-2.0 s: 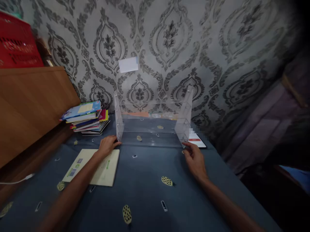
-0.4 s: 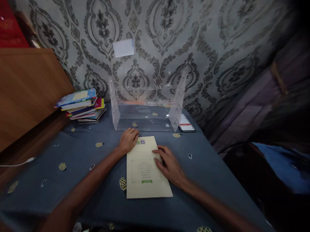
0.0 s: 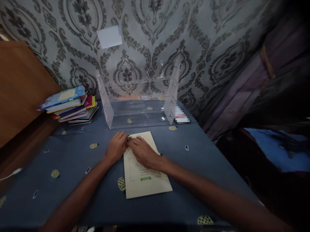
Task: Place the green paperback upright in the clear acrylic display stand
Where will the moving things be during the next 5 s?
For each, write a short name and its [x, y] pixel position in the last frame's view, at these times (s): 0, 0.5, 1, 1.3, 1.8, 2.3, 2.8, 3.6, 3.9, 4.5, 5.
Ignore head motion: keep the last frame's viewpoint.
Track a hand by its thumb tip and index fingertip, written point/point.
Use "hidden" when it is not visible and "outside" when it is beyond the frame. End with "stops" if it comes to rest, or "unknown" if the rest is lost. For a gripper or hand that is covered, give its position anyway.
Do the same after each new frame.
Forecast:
green and cream paperback book: [144, 164] [144, 165] [142, 163] [142, 160] [140, 158] [134, 155] [131, 159] [133, 159] [133, 159] [133, 160] [133, 156]
left hand: [125, 138]/[130, 137] [128, 139]/[132, 137] [151, 149]/[155, 145] [165, 196]/[168, 183] [151, 185]/[162, 185] [131, 183]/[138, 180] [156, 157]/[155, 150] [155, 152]/[154, 153] [156, 152]/[154, 154] [155, 156]/[153, 150] [146, 142]/[143, 134]
right hand: [134, 149]/[124, 147] [158, 139]/[148, 135] [156, 138]/[149, 133] [156, 139]/[149, 133] [157, 139]/[149, 133] [159, 135]/[152, 132] [163, 136]/[157, 136] [170, 134]/[162, 133] [171, 135]/[163, 134] [162, 145]/[157, 147] [151, 142]/[145, 141]

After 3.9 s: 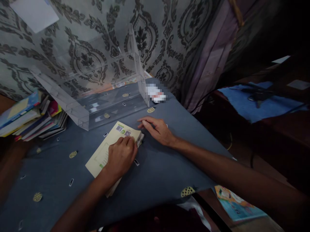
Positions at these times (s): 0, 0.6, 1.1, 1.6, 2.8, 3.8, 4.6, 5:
green and cream paperback book: [114, 157] [114, 157] [115, 152] [116, 146] [112, 147] [112, 147] [116, 144] [113, 149]
left hand: [134, 142]/[133, 144] [135, 146]/[132, 141] [125, 134]/[121, 127] [120, 129]/[116, 125] [129, 166]/[131, 157] [107, 147]/[111, 140] [100, 135]/[103, 128] [100, 135]/[103, 129]
right hand: [142, 121]/[136, 122] [137, 134]/[135, 136] [128, 133]/[124, 133] [122, 127]/[117, 126] [132, 156]/[125, 152] [132, 159]/[127, 159] [121, 142]/[115, 135] [123, 170]/[118, 153]

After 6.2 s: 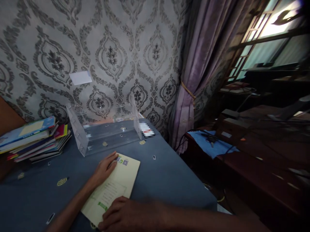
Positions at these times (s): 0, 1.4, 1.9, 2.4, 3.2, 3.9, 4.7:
green and cream paperback book: [113, 188] [113, 185] [115, 177] [115, 177] [115, 177] [114, 176] [114, 174]
left hand: [115, 162]/[119, 155] [120, 157]/[124, 151] [112, 153]/[113, 152] [120, 154]/[127, 149] [121, 155]/[128, 150] [120, 160]/[129, 155] [118, 174]/[128, 168]
right hand: outside [137, 174]/[130, 172] [130, 155]/[124, 155] [131, 157]/[125, 154] [137, 158]/[125, 151] [139, 164]/[125, 156] [140, 179]/[124, 169]

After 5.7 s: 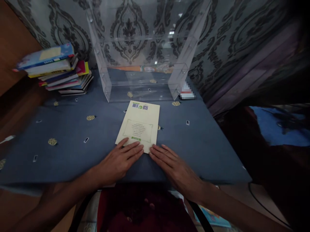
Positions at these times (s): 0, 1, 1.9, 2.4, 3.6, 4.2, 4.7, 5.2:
green and cream paperback book: [139, 126] [141, 126] [141, 130] [147, 125] [144, 123] [143, 124] stops
left hand: [126, 158]/[146, 152] [119, 144]/[129, 141] [138, 113]/[133, 109] [147, 108]/[144, 99] [126, 128]/[143, 122] [128, 109]/[132, 106] [138, 106]/[146, 103] [146, 104]/[154, 101]
right hand: [165, 167]/[148, 152] [152, 151]/[143, 138] [155, 133]/[150, 123] [160, 126]/[161, 111] [161, 125]/[152, 120] [154, 119]/[150, 113] [153, 116]/[149, 109] [154, 110]/[150, 102]

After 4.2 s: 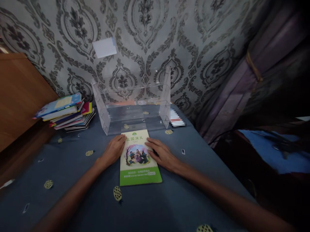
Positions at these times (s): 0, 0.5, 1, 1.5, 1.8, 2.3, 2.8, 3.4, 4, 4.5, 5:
left hand: [124, 142]/[128, 138] [133, 138]/[140, 135] [140, 135]/[148, 132] [140, 135]/[147, 132] [140, 136]/[147, 133] [139, 137]/[148, 132] [140, 137]/[149, 135] [139, 141]/[149, 137] [138, 146]/[150, 142] [137, 147]/[150, 146] [139, 151]/[151, 150]
right hand: [148, 151]/[144, 144] [147, 148]/[143, 141] [148, 141]/[143, 134] [148, 140]/[144, 133] [148, 140]/[143, 133] [149, 142]/[144, 135] [150, 147]/[145, 140] [150, 149]/[145, 141] [152, 153]/[146, 144] [153, 153]/[146, 147] [154, 159]/[147, 152]

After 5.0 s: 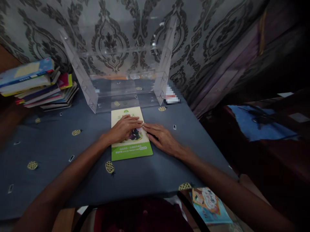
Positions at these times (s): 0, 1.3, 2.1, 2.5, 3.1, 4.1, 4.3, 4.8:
left hand: [132, 129]/[143, 127] [135, 147]/[149, 149] [136, 142]/[149, 144] [136, 143]/[150, 144] [137, 143]/[149, 144] [143, 160]/[152, 155] [139, 164]/[150, 155] [122, 172]/[133, 160]
right hand: [147, 135]/[140, 129] [157, 160]/[145, 154] [157, 162]/[146, 156] stops

